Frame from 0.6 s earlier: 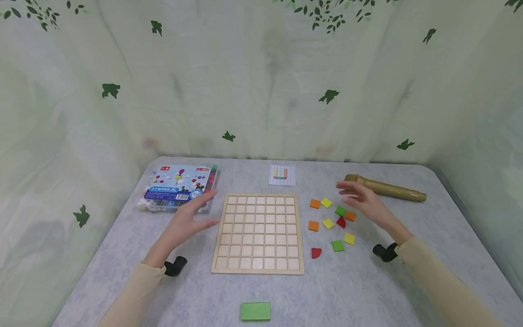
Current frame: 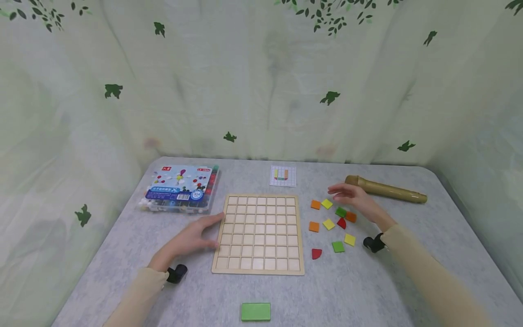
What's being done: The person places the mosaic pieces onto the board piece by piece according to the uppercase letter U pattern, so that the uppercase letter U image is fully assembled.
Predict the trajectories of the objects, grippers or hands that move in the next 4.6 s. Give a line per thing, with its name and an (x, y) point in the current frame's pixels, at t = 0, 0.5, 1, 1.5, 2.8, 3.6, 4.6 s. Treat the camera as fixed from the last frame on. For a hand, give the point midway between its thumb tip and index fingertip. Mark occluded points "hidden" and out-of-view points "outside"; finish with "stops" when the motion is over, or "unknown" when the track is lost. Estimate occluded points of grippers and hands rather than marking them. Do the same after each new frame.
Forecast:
yellow square tile: (327, 203) (327, 203) (327, 203) (328, 204) (258, 204) (241, 208) (241, 209)
right hand: (323, 194) (320, 199) (319, 202) (320, 202) (252, 201) (235, 205) (260, 197)

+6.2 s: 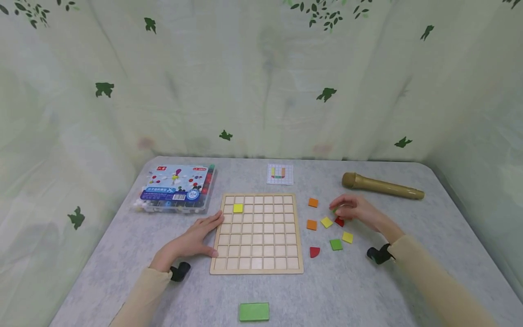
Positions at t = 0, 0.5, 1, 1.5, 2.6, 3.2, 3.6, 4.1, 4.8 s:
yellow square tile: (327, 222) (327, 222) (327, 222) (320, 217) (248, 212) (237, 218) stops
right hand: (325, 209) (319, 218) (320, 219) (312, 214) (240, 208) (228, 214) (229, 214) (251, 206) (305, 206)

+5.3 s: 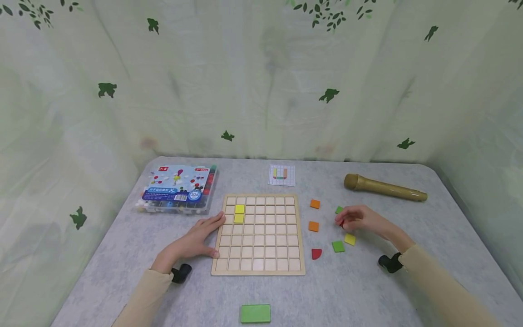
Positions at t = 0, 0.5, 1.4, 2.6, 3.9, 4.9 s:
yellow square tile: (350, 239) (350, 239) (347, 233) (272, 223) (237, 228) (237, 229)
right hand: (331, 223) (339, 234) (338, 229) (265, 219) (230, 225) (289, 217)

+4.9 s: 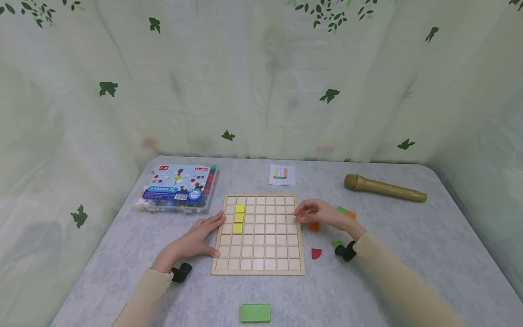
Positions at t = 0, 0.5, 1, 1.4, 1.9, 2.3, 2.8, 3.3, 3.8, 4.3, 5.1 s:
red quarter-circle tile: (316, 253) (316, 253) (316, 253) (315, 254) (316, 248) (303, 239) (270, 234) (243, 236) (237, 239) stops
right hand: (289, 217) (307, 232) (309, 246) (306, 251) (309, 247) (295, 236) (262, 231) (236, 232) (230, 235) (231, 235) (279, 213)

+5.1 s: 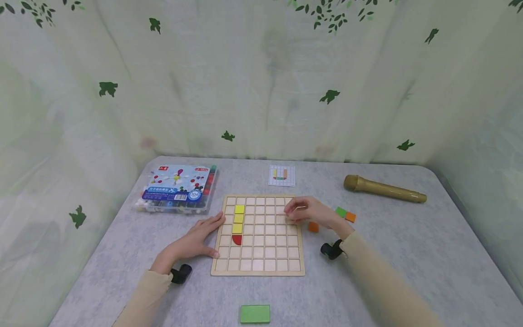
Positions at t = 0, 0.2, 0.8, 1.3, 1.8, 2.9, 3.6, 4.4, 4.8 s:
green square tile: (341, 212) (341, 212) (341, 212) (341, 212) (336, 210) (278, 229) (248, 238) stops
right hand: (279, 214) (297, 209) (333, 206) (333, 210) (330, 208) (270, 224) (241, 234) (243, 234) (268, 222)

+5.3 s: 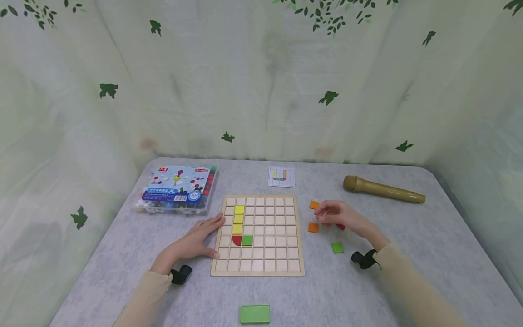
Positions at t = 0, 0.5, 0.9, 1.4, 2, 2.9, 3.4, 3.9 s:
green square tile: (337, 247) (337, 247) (337, 247) (337, 247) (336, 247) (297, 236) (267, 237) (258, 239)
right hand: (309, 217) (332, 223) (334, 235) (329, 244) (329, 243) (289, 231) (260, 233) (251, 235)

